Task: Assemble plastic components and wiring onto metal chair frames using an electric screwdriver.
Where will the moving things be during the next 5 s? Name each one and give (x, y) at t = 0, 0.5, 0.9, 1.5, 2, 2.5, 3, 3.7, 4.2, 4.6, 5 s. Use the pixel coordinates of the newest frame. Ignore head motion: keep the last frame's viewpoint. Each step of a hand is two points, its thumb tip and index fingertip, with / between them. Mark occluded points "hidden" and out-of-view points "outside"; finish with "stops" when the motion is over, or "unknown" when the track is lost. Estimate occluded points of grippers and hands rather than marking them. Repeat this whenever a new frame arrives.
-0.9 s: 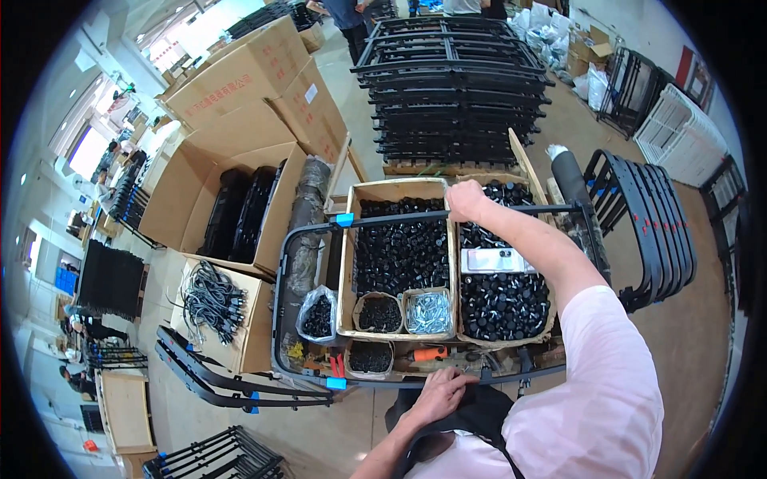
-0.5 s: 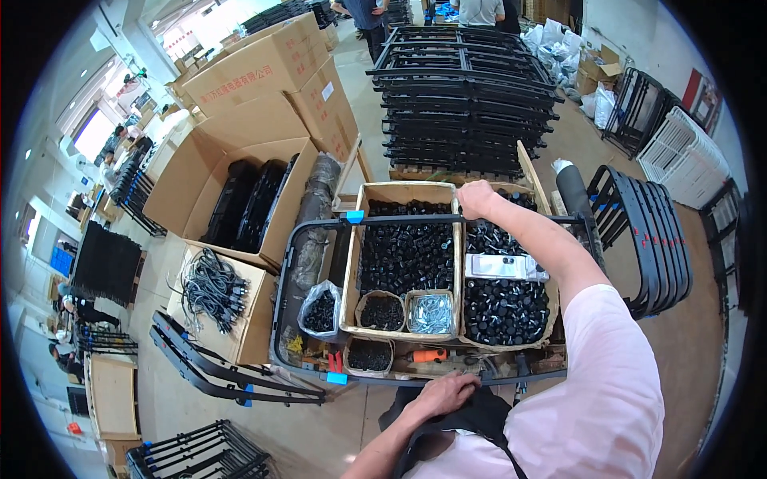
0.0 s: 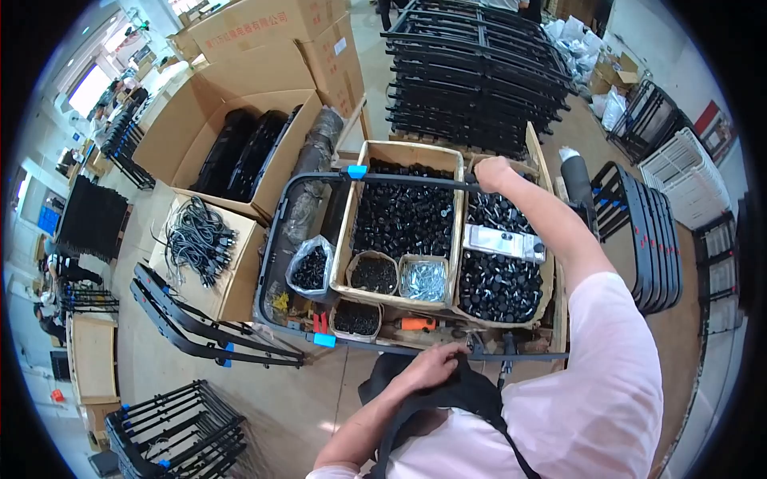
black metal chair frame with blue clips: (429, 263) (429, 262) (430, 264) (431, 264) (433, 265) (428, 265) (402, 264) (426, 263) (423, 264) (413, 262) (427, 268)
coiled black cable: hidden hidden hidden hidden hidden hidden hidden (206, 222) (183, 221) (128, 214) (197, 255)
left hand: (455, 363)/(464, 346) (467, 364)/(467, 346) (460, 361)/(472, 351) (463, 365)/(465, 343) (466, 365)/(468, 345) (434, 348)/(432, 319) (226, 260)/(226, 255) (218, 216)/(202, 226) (178, 214)/(179, 219) (138, 206)/(138, 205) (204, 250)/(207, 249)
right hand: (486, 181)/(485, 179) (477, 179)/(479, 178) (482, 177)/(482, 177) (480, 185)/(481, 184) (464, 186)/(466, 182) (461, 241)/(458, 229) (467, 361)/(483, 352) (478, 359)/(489, 353) (468, 348)/(483, 340) (461, 351)/(476, 344) (461, 351)/(479, 341)

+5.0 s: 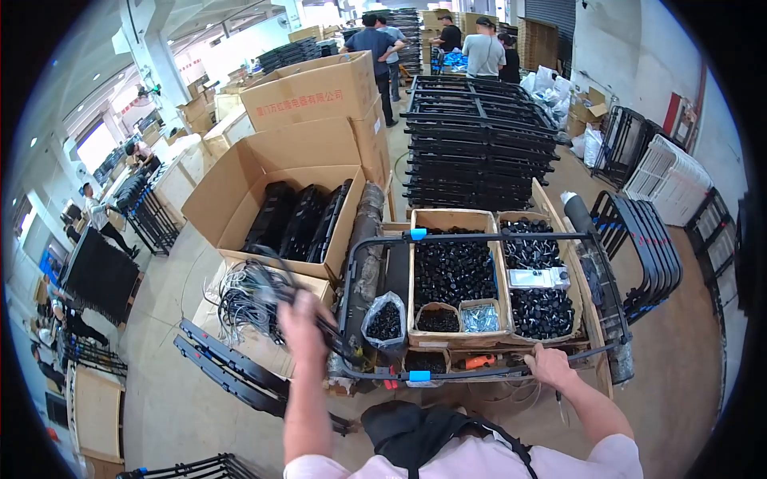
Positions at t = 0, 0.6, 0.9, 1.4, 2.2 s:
coiled black cable: (295, 302) (447, 354) stops
left hand: (306, 296)/(306, 296) (450, 370)/(438, 368) stops
right hand: (525, 364)/(537, 352) (524, 362)/(537, 355) (522, 364)/(541, 360) (535, 380)/(546, 366) (538, 379)/(548, 364)

